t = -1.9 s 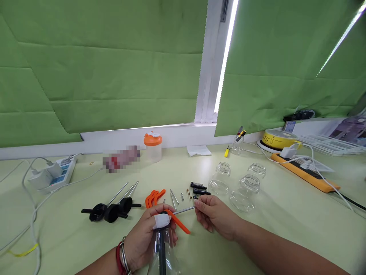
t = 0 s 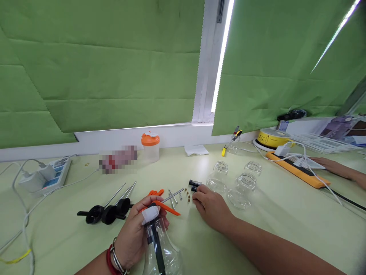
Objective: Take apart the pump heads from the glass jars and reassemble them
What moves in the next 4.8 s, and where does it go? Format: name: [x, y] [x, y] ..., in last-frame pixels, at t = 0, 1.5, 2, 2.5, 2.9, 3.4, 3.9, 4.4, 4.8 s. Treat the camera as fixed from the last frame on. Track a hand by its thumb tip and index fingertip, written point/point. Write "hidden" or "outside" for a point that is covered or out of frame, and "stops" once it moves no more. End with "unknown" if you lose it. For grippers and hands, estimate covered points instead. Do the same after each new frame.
clear glass jar: [162, 252] [160, 248] [160, 249] [160, 248] [161, 250] [168, 243] [182, 230] [184, 229] [180, 222]
black pump cap with metal spout: [152, 216] [152, 213] [151, 214] [151, 213] [150, 214] [152, 207] [149, 219] [150, 221] [151, 216]
orange pump lever: [166, 208] [166, 205] [166, 206] [165, 206] [166, 206] [165, 197] [157, 196] [157, 193] [158, 190]
black pump cylinder tube: [158, 254] [158, 250] [158, 250] [157, 251] [158, 252] [166, 241] [179, 227] [180, 225] [176, 218]
left hand: [160, 208]/[163, 200] [161, 206]/[163, 199] [161, 207]/[164, 200] [161, 206]/[163, 199] [161, 206]/[163, 200] [155, 193]/[162, 193] [161, 208]/[159, 207] [158, 199]/[157, 217] [157, 194]/[157, 212]
right hand: [198, 199]/[194, 202] [203, 180]/[198, 183] [200, 179]/[197, 183] [190, 194]/[186, 181] [190, 201]/[186, 182] [194, 199]/[187, 184] [196, 223]/[185, 222] [200, 253]/[189, 213] [197, 249]/[184, 214]

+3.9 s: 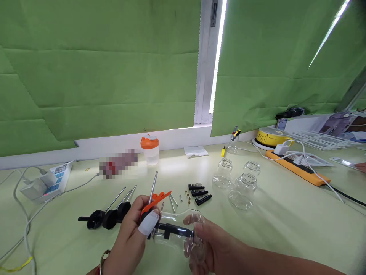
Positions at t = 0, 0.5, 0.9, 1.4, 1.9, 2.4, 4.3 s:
clear glass jar: [182, 233] [183, 232] [180, 225] [183, 229] [282, 208] [274, 198] [269, 195]
black pump cap with metal spout: [148, 223] [150, 225] [151, 220] [155, 222] [151, 216] [153, 217] [169, 227]
orange pump lever: [157, 200] [156, 197] [158, 194] [161, 195] [155, 190] [157, 192] [179, 255]
black pump cylinder tube: [178, 231] [180, 228] [175, 221] [181, 224] [178, 212] [181, 212] [193, 221]
left hand: [160, 212]/[159, 211] [158, 203]/[157, 221] [157, 198]/[157, 216] [160, 201]/[161, 216] [155, 197]/[157, 213] [158, 198]/[159, 214] [182, 235]/[171, 246]
right hand: [195, 226]/[185, 225] [199, 256]/[189, 216] [197, 252]/[184, 217] [200, 237]/[186, 228] [270, 218]/[295, 202] [269, 211]/[282, 196] [193, 227]/[189, 224]

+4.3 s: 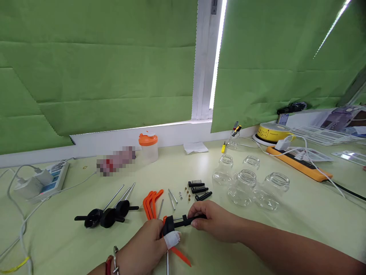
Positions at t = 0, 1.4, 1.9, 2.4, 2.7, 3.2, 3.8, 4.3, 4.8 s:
orange pump lever: [179, 254] [181, 248] stops
left hand: [182, 234]/[170, 245] [180, 227]/[166, 242] [181, 226]/[167, 241] unknown
right hand: [193, 225]/[189, 222] [190, 220]/[186, 214] stops

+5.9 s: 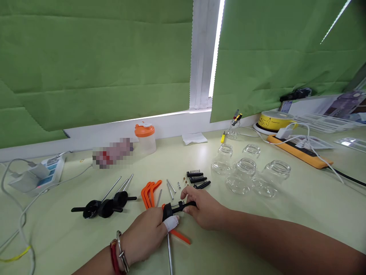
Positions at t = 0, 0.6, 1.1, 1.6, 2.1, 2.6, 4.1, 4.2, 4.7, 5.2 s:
orange pump lever: [178, 235] [179, 236] [179, 235] [180, 234] [179, 233] [177, 242] [177, 246] stops
black pump cylinder tube: [187, 205] [189, 204] [190, 203] [187, 204] [188, 203] [199, 197] [212, 185] [212, 186] [213, 184] [204, 198]
metal coil spring: hidden hidden hidden hidden [177, 205] hidden [204, 190] stops
thin metal piston rod: [175, 206] [176, 207] [176, 206] [175, 206] [177, 207] [179, 208] [182, 210] stops
right hand: [187, 210]/[184, 203] [188, 210]/[184, 201] [191, 210]/[184, 202] [186, 212]/[183, 204] [187, 212]/[184, 203] [200, 203]/[199, 201] [218, 187]/[213, 187] [218, 187]/[212, 187] [218, 186]/[213, 187] [212, 200]/[206, 200]

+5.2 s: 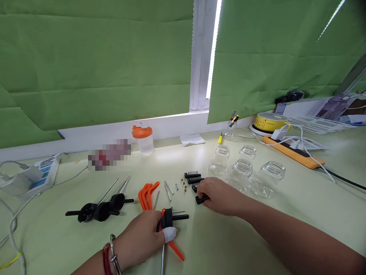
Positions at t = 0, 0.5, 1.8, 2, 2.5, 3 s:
black pump cap with metal spout: [167, 218] [167, 218] [172, 223] [173, 224] [184, 254] [176, 225]
orange pump lever: [174, 248] [174, 249] [168, 255] [168, 256] [177, 245] [162, 249]
thin metal piston rod: [179, 212] [179, 212] [182, 219] [182, 225] [184, 227] [186, 229]
left hand: [172, 230]/[163, 235] [173, 230]/[163, 235] [171, 241]/[167, 238] [172, 241]/[168, 240] [168, 271]/[173, 260] [177, 242]/[176, 236]
right hand: [209, 201]/[203, 201] [206, 199]/[204, 193] [188, 220]/[197, 228] [186, 234]/[200, 242] [180, 236]/[186, 235] [195, 270]/[173, 219]

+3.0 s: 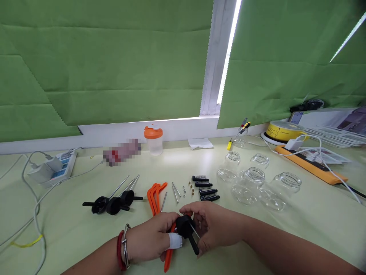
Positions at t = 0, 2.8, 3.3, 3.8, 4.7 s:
black pump cap with metal spout: [184, 226] hidden hidden [186, 264] [193, 186]
orange pump lever: [170, 248] hidden hidden [175, 255] [143, 180]
thin metal piston rod: [194, 231] [162, 212] [163, 197] stops
right hand: [203, 273]/[181, 220] [181, 251]/[162, 235] [183, 240]/[163, 220] [184, 230]/[171, 222] [197, 190]/[193, 181]

